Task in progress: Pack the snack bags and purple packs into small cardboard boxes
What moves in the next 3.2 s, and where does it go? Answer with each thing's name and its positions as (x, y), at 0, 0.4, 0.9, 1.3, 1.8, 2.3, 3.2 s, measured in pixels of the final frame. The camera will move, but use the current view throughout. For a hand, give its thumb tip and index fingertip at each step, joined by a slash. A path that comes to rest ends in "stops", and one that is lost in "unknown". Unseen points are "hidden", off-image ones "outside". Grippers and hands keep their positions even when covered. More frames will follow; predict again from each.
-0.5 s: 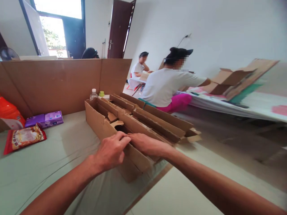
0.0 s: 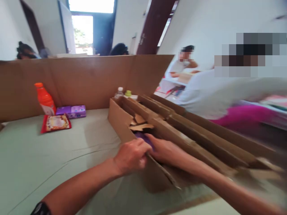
purple tissue pack: (144, 140) (106, 129) (75, 120) (77, 113) stops
left hand: (142, 155)/(150, 154) (105, 155)/(109, 144) (69, 153)/(73, 148) (68, 148)/(70, 145) (110, 156)/(114, 147) (156, 152)/(182, 134) (179, 153)/(197, 143)

